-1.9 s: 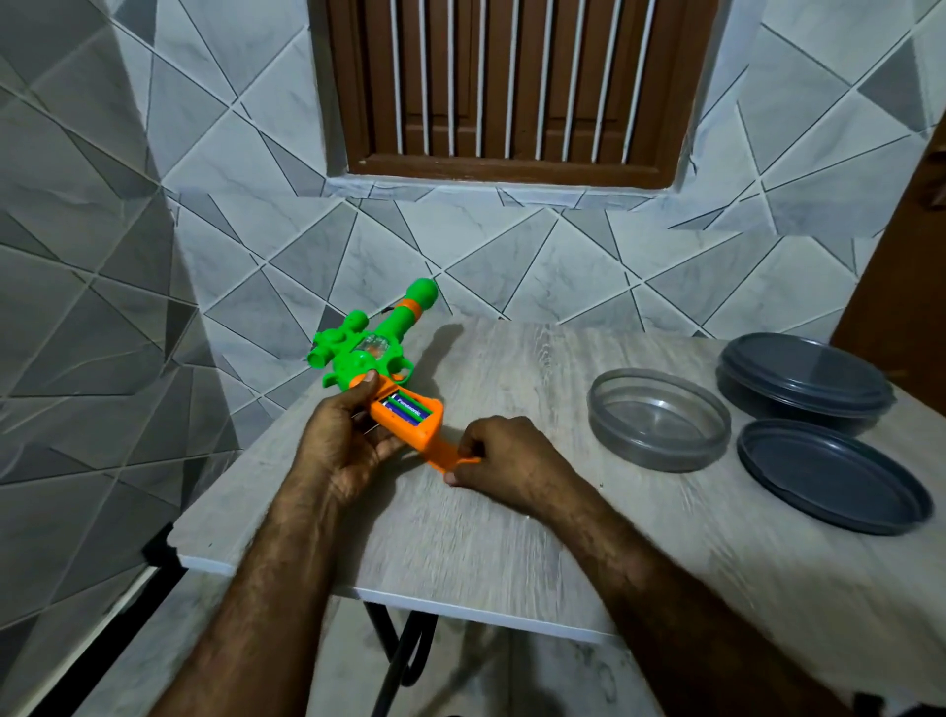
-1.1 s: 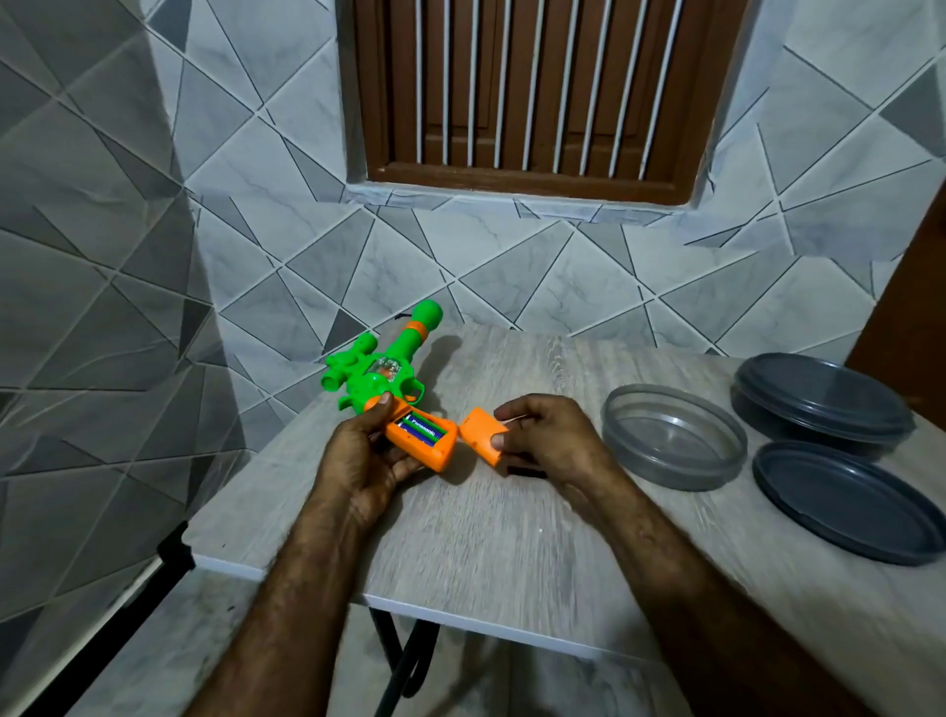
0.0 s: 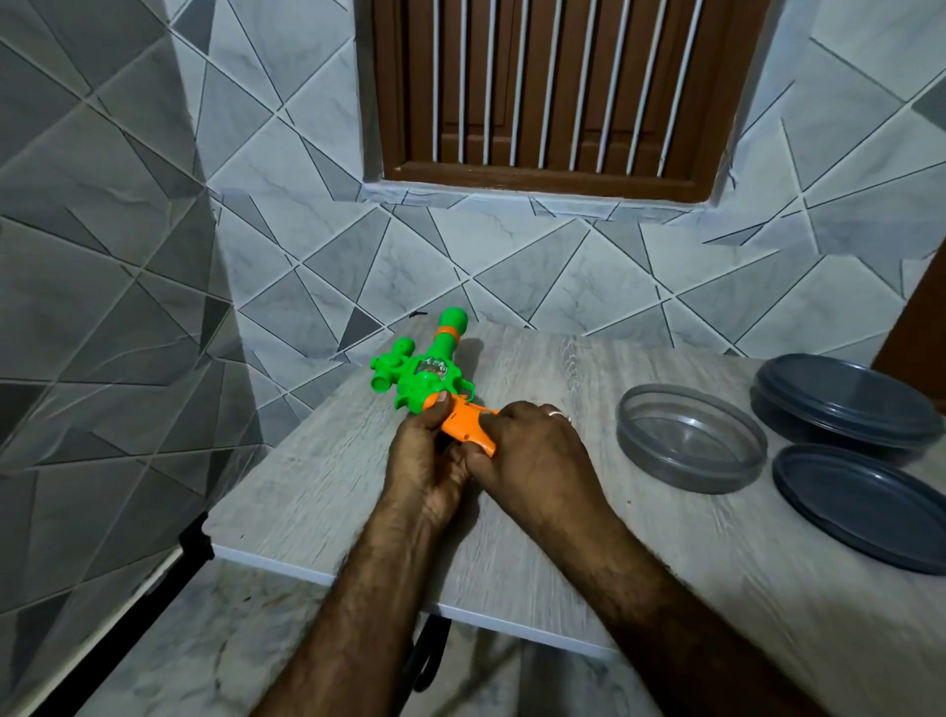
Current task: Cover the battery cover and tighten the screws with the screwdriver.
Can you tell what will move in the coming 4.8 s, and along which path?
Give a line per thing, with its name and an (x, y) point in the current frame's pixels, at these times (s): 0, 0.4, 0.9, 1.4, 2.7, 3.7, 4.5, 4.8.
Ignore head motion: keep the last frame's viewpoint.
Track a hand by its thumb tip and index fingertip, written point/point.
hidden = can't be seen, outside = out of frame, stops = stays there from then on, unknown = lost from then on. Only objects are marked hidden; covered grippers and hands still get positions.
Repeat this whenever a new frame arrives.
green and orange toy gun: (432, 378) (438, 379) (451, 373) (454, 380) (470, 384) (463, 387) stops
orange battery cover: (469, 423) (477, 427) (485, 440) (486, 444) (499, 454) (483, 442) (498, 457) (497, 457)
small black screwdriver: (547, 473) (547, 473) (547, 473) (547, 473) (547, 473) hidden (540, 470) (561, 432)
tiny metal screw: hidden hidden hidden hidden (526, 437) hidden (481, 449) (484, 449)
left hand: (457, 397)/(472, 399) (460, 401)/(475, 403) (474, 406)/(488, 409) (473, 420)/(480, 413) (480, 424)/(491, 416) (474, 420)/(494, 420) (472, 422)/(482, 417) (474, 424)/(481, 415)
right hand: (465, 440)/(485, 437) (470, 435)/(479, 413) (474, 439)/(489, 428) (580, 416)/(574, 409) (534, 437)/(532, 437) (486, 469)/(492, 450) (550, 469)/(534, 467) (562, 434)/(551, 419)

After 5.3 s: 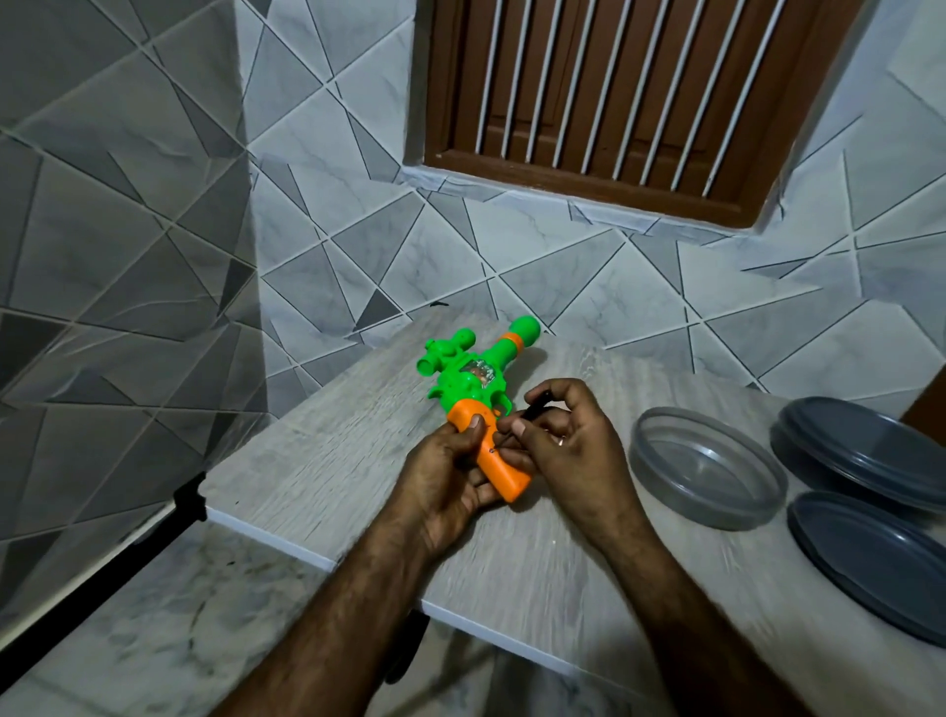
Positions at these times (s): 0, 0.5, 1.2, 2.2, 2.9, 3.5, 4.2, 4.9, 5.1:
small black screwdriver: (526, 415) (521, 420) (525, 418) (525, 423) (513, 431) stops
right hand: (515, 425)/(527, 400) (507, 430)/(518, 409) (498, 424)/(526, 419) (512, 432)/(520, 409) (513, 410)/(516, 391) (512, 401)/(520, 393) (521, 399)/(523, 401) (514, 402)/(526, 411) (517, 409)/(518, 413)

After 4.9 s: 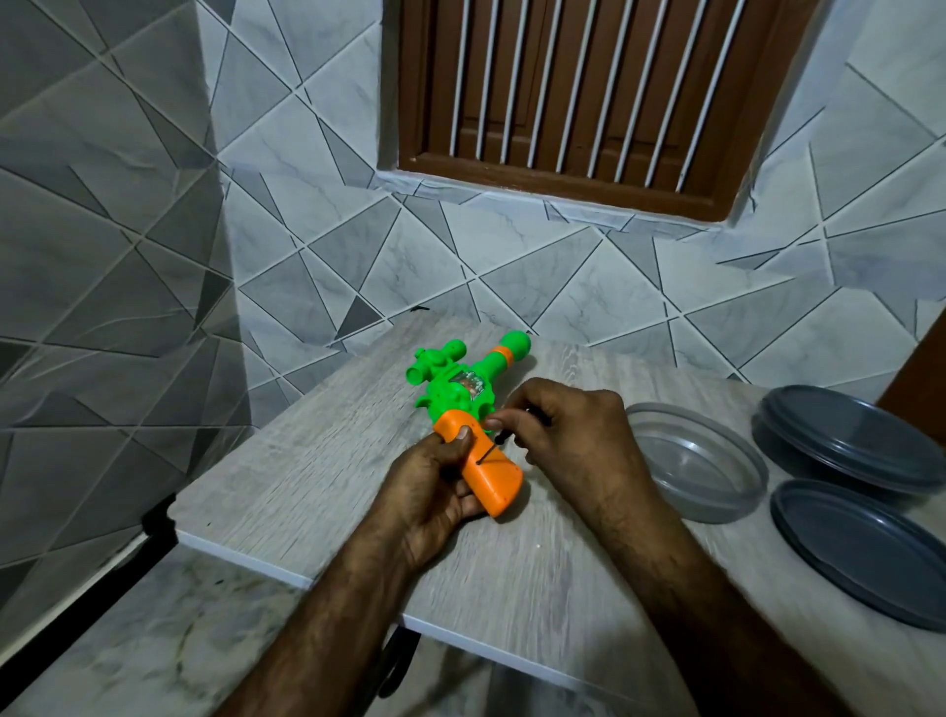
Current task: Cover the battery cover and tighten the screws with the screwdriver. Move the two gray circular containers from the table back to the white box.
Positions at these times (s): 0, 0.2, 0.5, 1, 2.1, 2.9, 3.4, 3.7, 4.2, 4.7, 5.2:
orange battery cover: (494, 476) (493, 474) (495, 475) (494, 475) (491, 474) (504, 440) (499, 446) (491, 449) stops
small black screwdriver: (497, 442) (496, 441) (496, 439) (490, 441) (502, 422) hidden hidden hidden hidden hidden (599, 465)
tiny metal screw: (477, 463) (477, 462) (479, 463) (477, 463) (477, 463) (491, 433) (488, 441) (477, 443) stops
left hand: (472, 434)/(482, 429) (473, 435)/(485, 429) (475, 436)/(486, 428) (473, 437)/(483, 428) (473, 435)/(483, 429) (485, 409)/(499, 413) (484, 416)/(504, 426) (471, 424)/(479, 431) (465, 442)/(470, 443) (497, 426)/(483, 429) (611, 456)/(635, 451)
right hand: (491, 406)/(504, 414) (494, 413)/(496, 417) (485, 400)/(502, 424) (486, 400)/(504, 411) (494, 390)/(521, 408) (502, 463)/(527, 411) (500, 468)/(516, 435) (490, 467)/(512, 443) (488, 472)/(511, 456) (567, 437)/(560, 425) (610, 468)/(606, 449)

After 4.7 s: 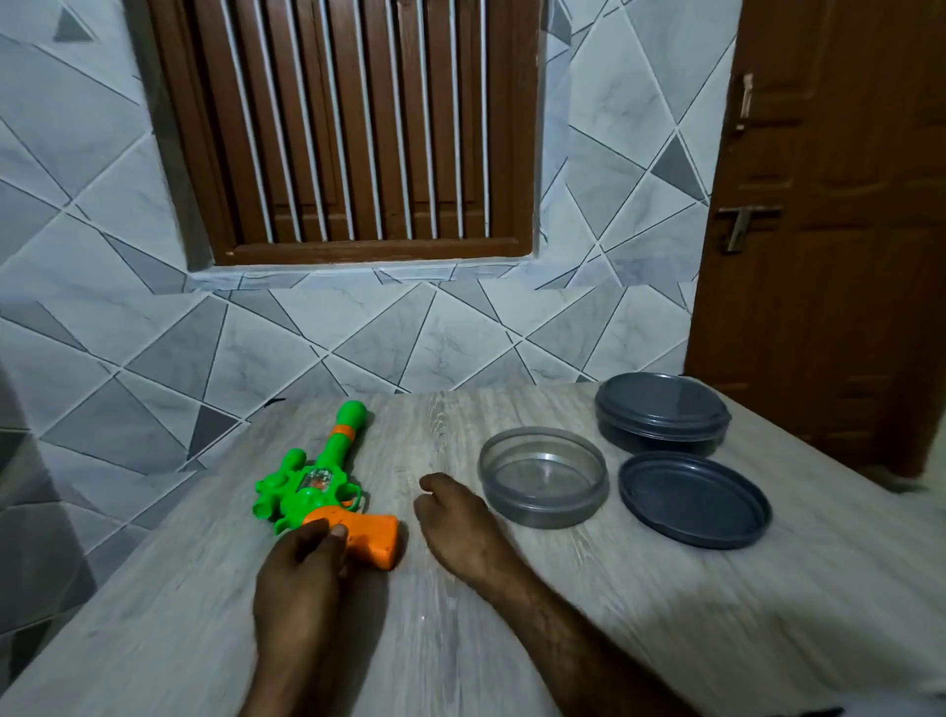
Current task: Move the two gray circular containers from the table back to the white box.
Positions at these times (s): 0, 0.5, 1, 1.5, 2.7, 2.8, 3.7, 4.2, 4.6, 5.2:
small black screwdriver: hidden (454, 516) (480, 501) (476, 487) (453, 461) (454, 462) (448, 463) (446, 459) (443, 450) (557, 438)
small translucent gray round container: (542, 478) (542, 478) (542, 478) (542, 478) (549, 495) stops
dark gray round lid: (695, 500) (695, 500) (693, 488) (654, 417) (544, 453) stops
left hand: (349, 514)/(343, 518) (464, 502)/(483, 490) (492, 493)/(503, 491) (488, 484)/(504, 484) (495, 445)/(502, 459) (494, 444)/(497, 463) (496, 446)/(483, 465) (496, 448)/(485, 459) (474, 439)/(471, 467) (532, 407)/(560, 432)
right hand: (426, 496)/(422, 484) (463, 516)/(452, 500) (642, 520)/(647, 501) (671, 424)/(668, 404) (590, 427)/(596, 459) (591, 428)/(594, 462) (587, 440)/(589, 454) (586, 440)/(592, 452) (600, 423)/(610, 440) (564, 451)/(553, 443)

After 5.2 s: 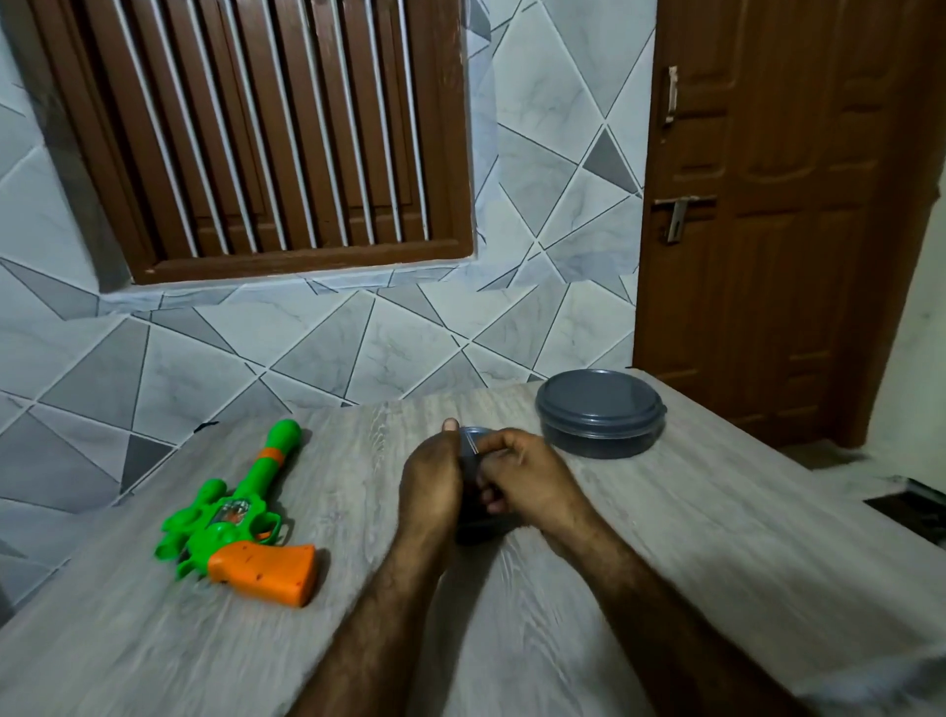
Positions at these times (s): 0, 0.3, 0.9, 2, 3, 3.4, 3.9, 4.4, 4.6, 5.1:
small black screwdriver: (475, 451) (552, 417) (655, 372) hidden hidden hidden hidden hidden hidden hidden
small translucent gray round container: (476, 517) (473, 511) (475, 507) (475, 435) (640, 336) (755, 362) outside hidden hidden hidden
dark gray round lid: (471, 461) (471, 469) (477, 477) (474, 407) (634, 307) (742, 318) outside hidden hidden hidden
large gray lidded round container: (600, 411) (600, 411) (583, 381) (574, 313) (830, 153) outside outside hidden hidden hidden
left hand: (448, 420)/(479, 444) (414, 439)/(393, 443) (448, 438)/(442, 456) (431, 381)/(436, 404) (621, 277)/(598, 332) (769, 280)/(725, 364) outside unknown
right hand: (483, 464)/(469, 456) (588, 403)/(580, 411) (621, 377)/(644, 393) (610, 358)/(620, 396) (829, 236)/(827, 264) (933, 225)/(923, 252) outside unknown

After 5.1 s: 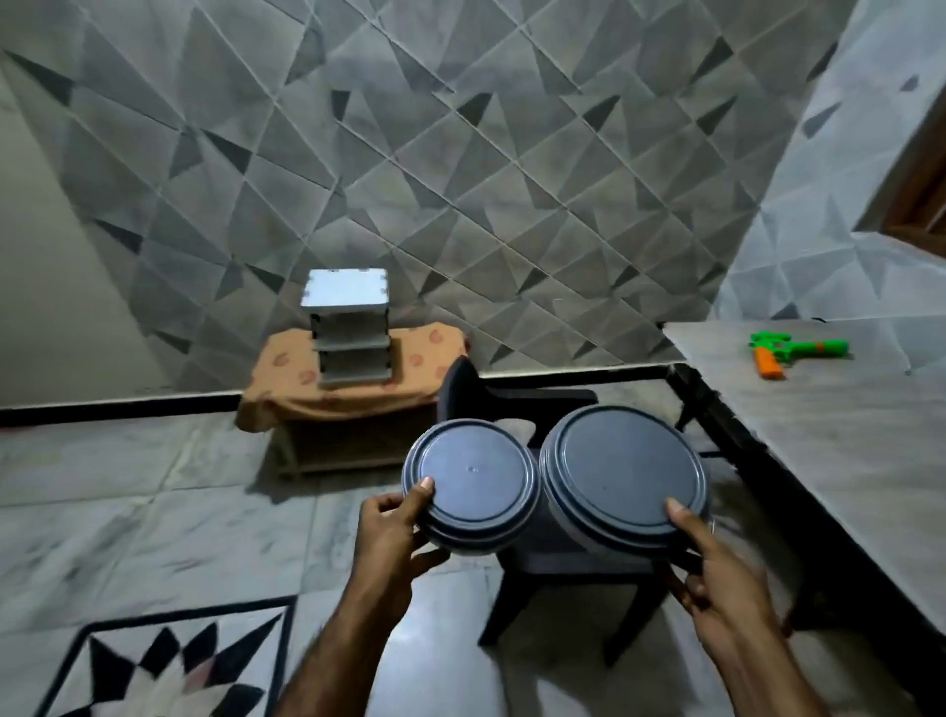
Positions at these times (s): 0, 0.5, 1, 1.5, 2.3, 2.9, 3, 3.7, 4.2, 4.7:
small translucent gray round container: (471, 503) (279, 435) (275, 367) (302, 313) (307, 293) (316, 291) (318, 292) (323, 290) (326, 304) (334, 306)
dark gray round lid: (471, 475) (279, 412) (275, 351) (302, 303) (308, 286) (316, 285) (319, 287) (323, 287) (326, 300) (334, 303)
large gray lidded round container: (622, 478) (408, 397) (374, 329) (380, 279) (365, 251) (363, 256) (362, 259) (350, 273) stops
left hand: (434, 482)/(423, 502) (239, 415)/(233, 436) (245, 352)/(248, 373) (278, 303)/(277, 319) (289, 285)/(285, 300) (298, 286)/(290, 298) (301, 289)/(292, 297) (305, 288)/(300, 291) (307, 299)/(301, 307) (316, 304)/(311, 309)
right hand: (663, 504)/(662, 520) (422, 412)/(428, 419) (386, 330)/(393, 343) (392, 276)/(398, 286) (370, 245)/(381, 252) (369, 252)/(371, 259) (369, 256)/(371, 262) (360, 266)/(363, 279) (382, 285)/(382, 288) (367, 287)/(368, 288)

